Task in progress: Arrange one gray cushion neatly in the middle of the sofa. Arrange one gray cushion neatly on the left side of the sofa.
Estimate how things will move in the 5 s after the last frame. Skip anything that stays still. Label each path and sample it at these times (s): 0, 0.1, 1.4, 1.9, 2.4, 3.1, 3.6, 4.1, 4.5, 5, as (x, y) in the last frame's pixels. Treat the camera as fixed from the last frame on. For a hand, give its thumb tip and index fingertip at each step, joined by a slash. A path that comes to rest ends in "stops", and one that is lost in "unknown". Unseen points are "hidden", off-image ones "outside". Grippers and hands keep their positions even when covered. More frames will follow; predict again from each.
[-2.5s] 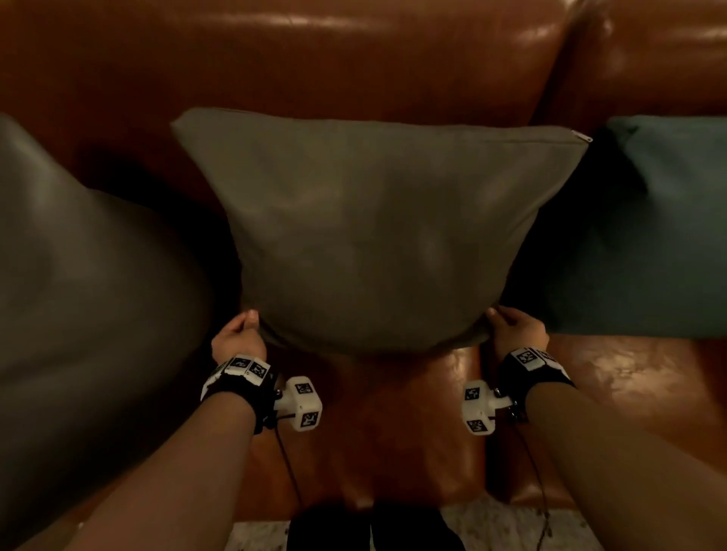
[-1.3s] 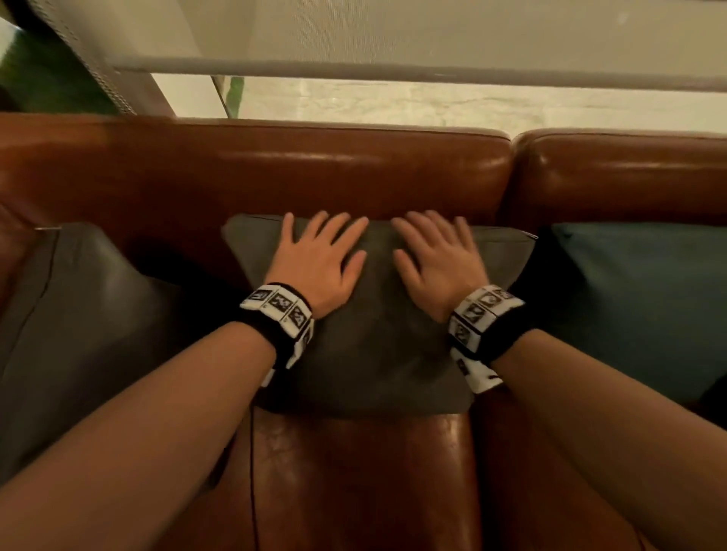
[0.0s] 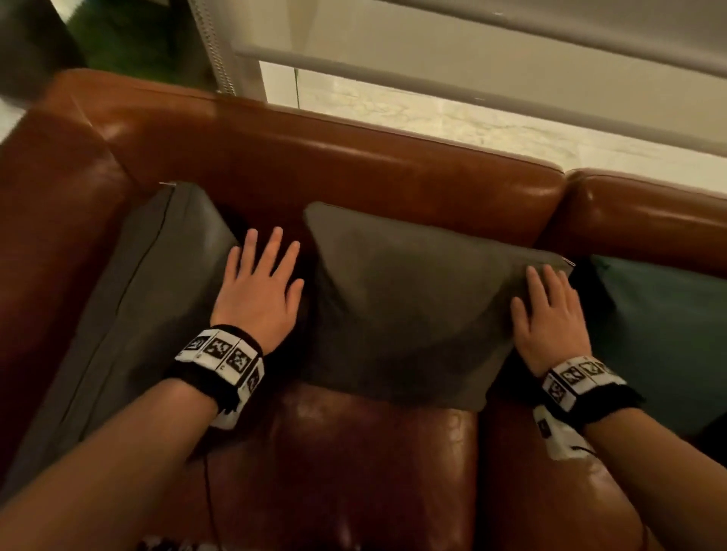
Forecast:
gray cushion: (142, 318) (142, 318) (150, 402) (128, 408) (134, 384) (123, 402) (118, 415) (111, 417) (112, 408) (138, 405)
left hand: (299, 280)/(297, 241) (271, 287)/(266, 245) outside outside (18, 432)/outside outside (102, 437)/(47, 418) (74, 474)/(15, 454) (186, 415)/(151, 387) (159, 488)/outside
right hand: (516, 299)/(529, 271) (490, 309)/(495, 278) (138, 236)/(163, 243) (105, 250)/(125, 210) (74, 301)/(51, 267) (176, 266)/(187, 259) (101, 411)/(47, 392) (170, 424)/(121, 419) (173, 380)/(137, 355) (204, 317)/(209, 287)

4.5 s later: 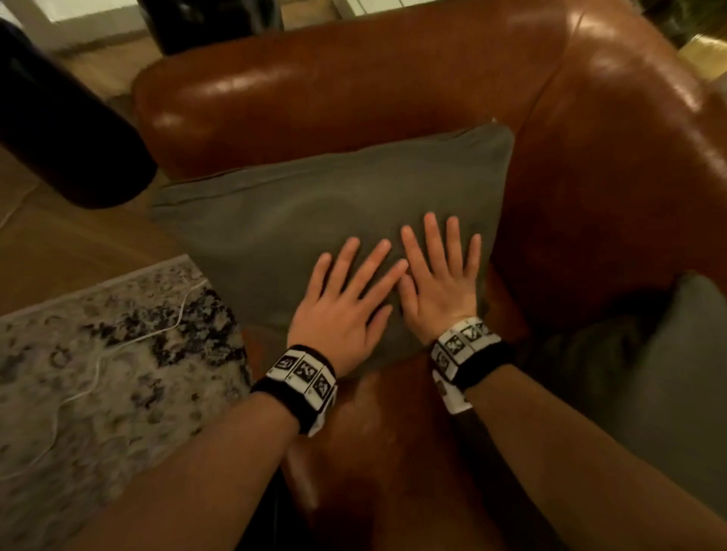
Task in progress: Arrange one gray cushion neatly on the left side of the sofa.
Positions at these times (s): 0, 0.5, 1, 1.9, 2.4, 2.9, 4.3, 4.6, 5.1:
gray cushion: (346, 239) (351, 254) (353, 252) (361, 257) (360, 256) (357, 259) (358, 253) (365, 263) (357, 257)
left hand: (387, 307)/(399, 260) (312, 327)/(237, 301) (226, 291)/(222, 289) (220, 188)/(198, 147) (217, 189)/(227, 199) (263, 297)/(213, 234) (307, 326)/(249, 287) (321, 382)/(274, 334) (276, 356)/(201, 317)
right hand: (404, 272)/(413, 226) (473, 255)/(492, 237) (486, 232)/(489, 229) (476, 114)/(470, 102) (480, 87)/(485, 125) (465, 205)/(482, 169) (448, 269)/(474, 228) (458, 308)/(464, 261) (495, 271)/(527, 218)

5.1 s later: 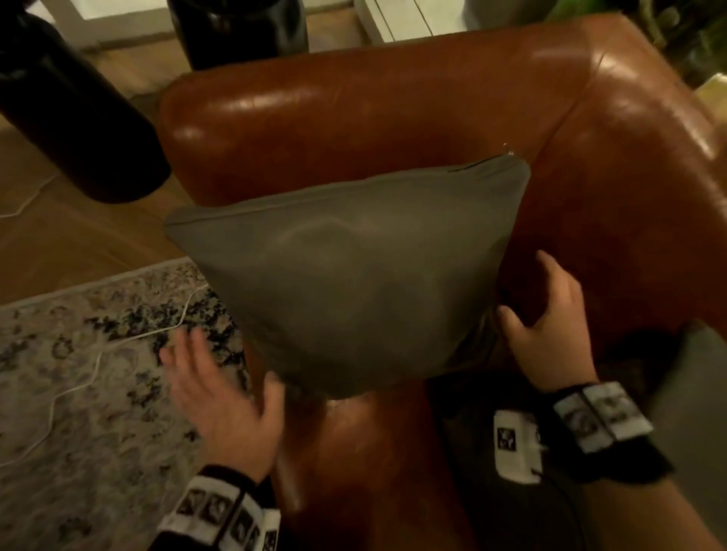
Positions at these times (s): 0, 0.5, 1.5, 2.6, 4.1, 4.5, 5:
gray cushion: (363, 278) (366, 268) (360, 264) (361, 273) (365, 282) stops
left hand: (276, 372)/(206, 329) (355, 277)/(353, 224) (284, 234)/(268, 185) (274, 263)/(250, 210) (352, 281)/(334, 233) (334, 230)/(319, 185) (218, 194)/(219, 197)
right hand: (500, 302)/(536, 252) (441, 230)/(466, 175) (428, 196)/(452, 145) (452, 256)/(490, 198) (388, 278)/(390, 229) (409, 200)/(399, 161) (483, 132)/(487, 135)

